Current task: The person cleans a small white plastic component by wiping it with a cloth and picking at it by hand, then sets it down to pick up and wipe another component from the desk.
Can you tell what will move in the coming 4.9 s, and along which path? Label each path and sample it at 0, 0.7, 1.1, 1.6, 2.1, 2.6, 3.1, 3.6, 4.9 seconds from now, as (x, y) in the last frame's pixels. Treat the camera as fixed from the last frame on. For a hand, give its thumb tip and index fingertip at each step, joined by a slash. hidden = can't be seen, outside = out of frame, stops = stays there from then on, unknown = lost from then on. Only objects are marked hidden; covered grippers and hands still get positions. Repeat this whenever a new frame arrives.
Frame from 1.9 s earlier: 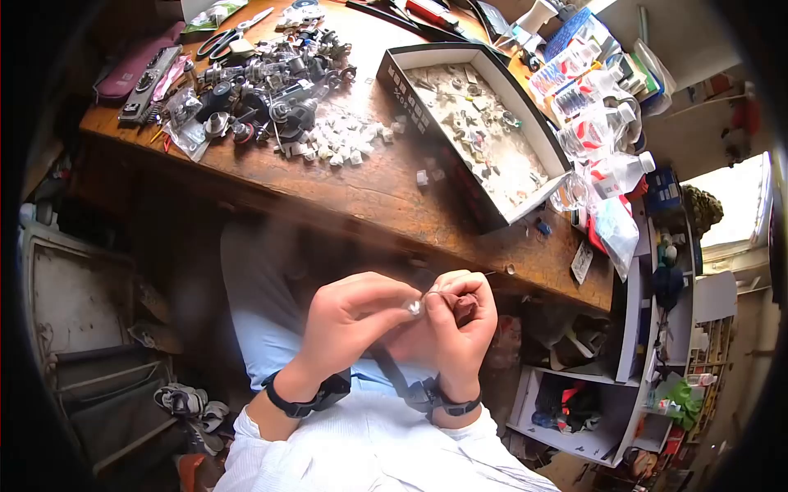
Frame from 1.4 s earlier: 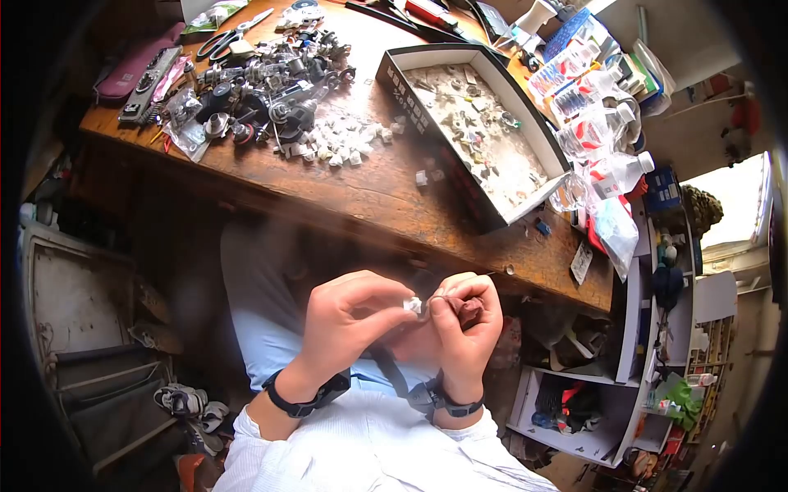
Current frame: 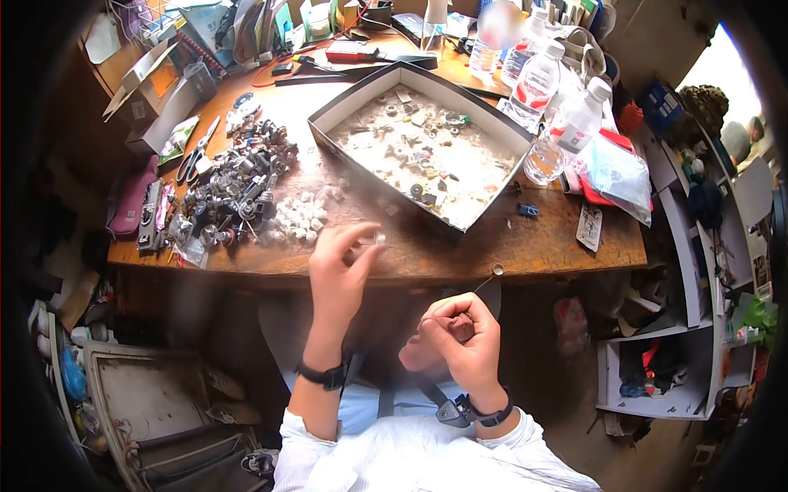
reddish-brown cloth: (443, 337) (424, 350) (427, 340) (408, 342) (381, 340) (382, 340) (378, 354) (391, 358) (392, 356)
small white plastic component: (379, 237) (376, 348) (369, 362) (365, 360) (344, 347) (335, 354) (333, 356) (340, 353) (352, 355)
left hand: (372, 245)/(371, 224) (383, 352)/(384, 335) (378, 364)/(382, 349) (375, 364)/(382, 348) (353, 348)/(369, 338) (346, 355)/(357, 345) (349, 355)/(354, 345) (352, 358)/(355, 342) (360, 359)/(361, 347)
right hand: (426, 323)/(438, 317) (388, 339)/(406, 333) (396, 322)/(411, 317) (403, 322)/(415, 313) (383, 340)/(403, 297) (382, 334)/(382, 323) (373, 352)/(371, 338) (384, 355)/(382, 345) (374, 355)/(375, 349)

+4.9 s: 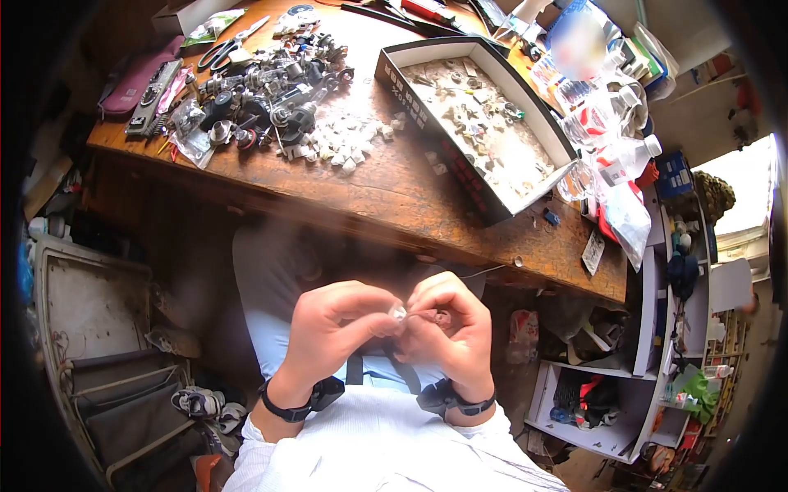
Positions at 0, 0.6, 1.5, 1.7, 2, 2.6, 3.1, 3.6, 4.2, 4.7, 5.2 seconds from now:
reddish-brown cloth: (433, 321) (449, 313) (437, 318) (435, 319) (435, 321) (439, 318) (389, 310) (303, 332) (231, 352) (253, 358) (260, 360)
small white plastic component: (398, 312) (397, 307) (403, 308) (404, 310) (401, 307) (406, 308) (350, 302) (278, 333) (222, 364) (230, 368) (232, 367)
left hand: (388, 318)/(394, 305) (392, 314)/(403, 297) (391, 315)/(410, 293) (394, 314)/(415, 289) (390, 315)/(409, 288) (396, 315)/(411, 294) (345, 306)/(358, 290) (275, 342)/(281, 317) (220, 366)/(219, 353) (218, 354)/(230, 367) (219, 356)/(241, 372)
right hand: (411, 317)/(417, 309) (428, 299)/(438, 294) (408, 314)/(422, 304) (408, 314)/(421, 305) (409, 311)/(417, 300) (414, 300)/(424, 296) (371, 309)/(377, 297) (293, 327)/(289, 315) (224, 358)/(220, 345) (241, 367)/(241, 359) (247, 368)/(248, 358)

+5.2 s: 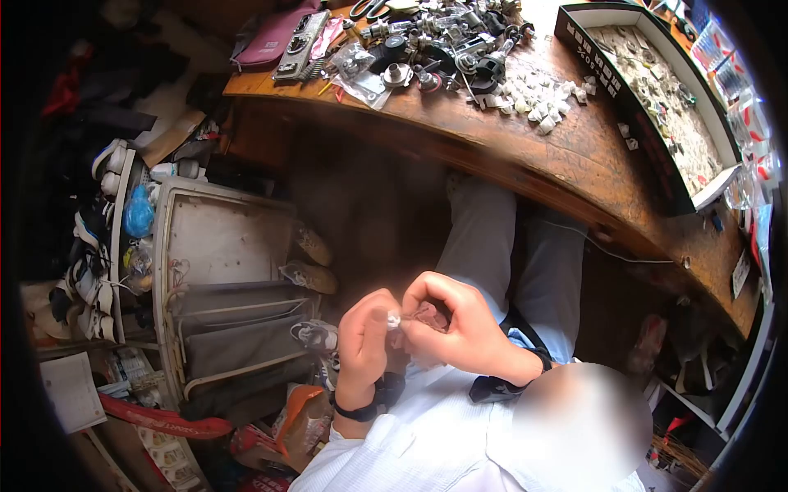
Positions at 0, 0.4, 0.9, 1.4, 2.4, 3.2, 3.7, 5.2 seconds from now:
reddish-brown cloth: (427, 317) (427, 310) (445, 300) (444, 308) (434, 314) (429, 309) stops
small white plastic component: (393, 320) (397, 324) (390, 343) (405, 317) (395, 311) (392, 302) (400, 310) (400, 306)
left hand: (383, 307)/(399, 325) (391, 312)/(403, 327) (379, 347)/(405, 340) (400, 320)/(406, 305) (401, 318)/(385, 305) (399, 315)/(380, 299) (403, 315)/(398, 298) (406, 315)/(397, 294)
right hand: (411, 324)/(414, 313) (407, 321)/(410, 307) (419, 306)/(425, 294) (423, 321)/(426, 299) (421, 319)/(422, 306) (418, 313)/(418, 304) stops

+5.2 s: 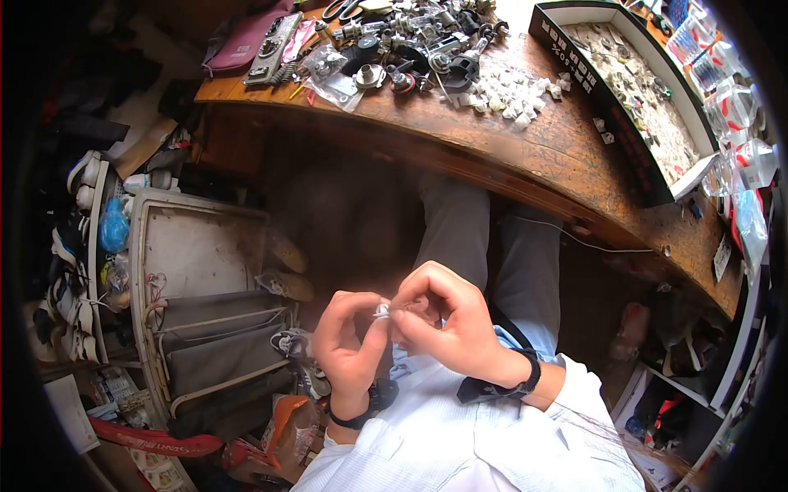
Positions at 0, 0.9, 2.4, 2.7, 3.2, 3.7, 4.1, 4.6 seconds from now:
small white plastic component: (382, 311) (384, 314) (363, 303) (370, 306) (377, 308) (368, 314) (367, 304) (385, 306)
left hand: (388, 320)/(378, 299) (389, 320)/(377, 308) (362, 309)/(357, 286) (369, 310)/(362, 290) (377, 314)/(372, 301) (369, 314)/(365, 302) (364, 308)/(360, 294) (382, 311)/(377, 301)
right hand: (401, 314)/(405, 307) (400, 310)/(406, 301) (402, 305)/(403, 295) (390, 319)/(400, 306) (389, 318)/(395, 306) (399, 299)/(400, 292) (400, 301)/(396, 298) (400, 311)/(409, 287)

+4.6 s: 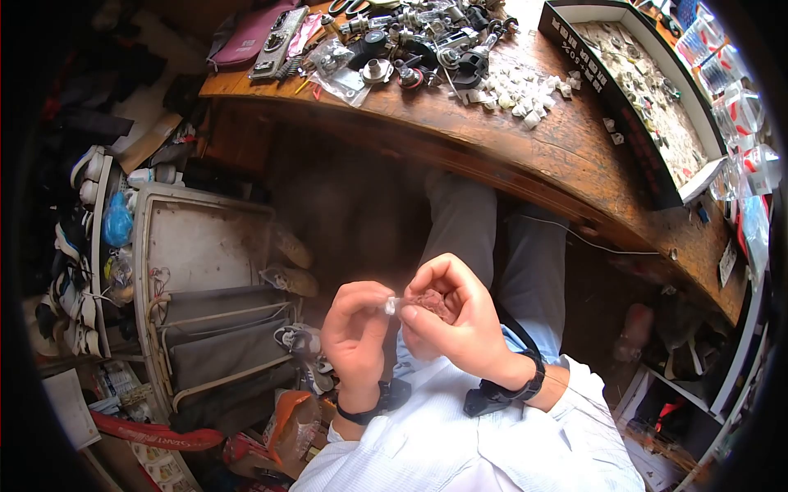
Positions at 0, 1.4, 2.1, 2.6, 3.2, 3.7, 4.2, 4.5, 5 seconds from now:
reddish-brown cloth: (428, 305) (433, 301) (485, 281) (533, 286) (540, 286) (536, 295) (528, 330) (522, 318) (520, 315)
small white plastic component: (390, 305) (399, 304) (447, 293) (502, 277) (510, 293) (504, 303) (498, 313) (473, 298) (473, 295)
left hand: (387, 310)/(382, 301) (394, 309)/(393, 297) (436, 291)/(444, 284) (489, 283)/(496, 258) (506, 300)/(515, 279) (492, 298)/(501, 274) (496, 326)/(499, 294) (491, 318)/(475, 277) (481, 314)/(466, 272)
right hand: (405, 311)/(415, 286) (410, 302)/(419, 290) (457, 280)/(463, 267) (519, 277)/(523, 268) (523, 289)/(528, 275) (514, 294)/(525, 283) (507, 292)/(503, 292) (512, 280)/(508, 281) (508, 277)/(506, 272)

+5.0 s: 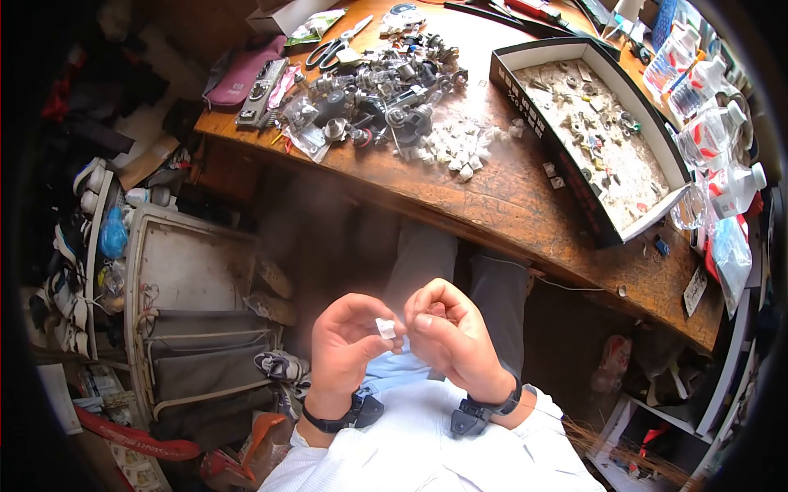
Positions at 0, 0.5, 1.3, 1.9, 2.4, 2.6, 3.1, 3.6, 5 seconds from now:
reddish-brown cloth: (428, 348) (431, 336) (478, 339) (560, 386) (561, 367) (533, 345) (560, 282) (544, 297) (403, 333)
small white plastic component: (385, 328) (399, 335) (429, 173) stops
left hand: (388, 344)/(382, 310) (400, 349)/(397, 324) (430, 183)/(425, 160) (612, 238)/(614, 226) (503, 160)/(524, 140) (451, 157)/(459, 137) (471, 167)/(482, 148) (507, 146)/(513, 133) (375, 331)/(367, 318)
right hand: (417, 315)/(418, 311) (408, 332)/(414, 324) (483, 305)/(480, 306) (565, 358)/(574, 351) (566, 340)/(574, 333) (541, 310)/(542, 300) (575, 252)/(575, 246) (556, 265)/(557, 267) (389, 323)/(391, 318)

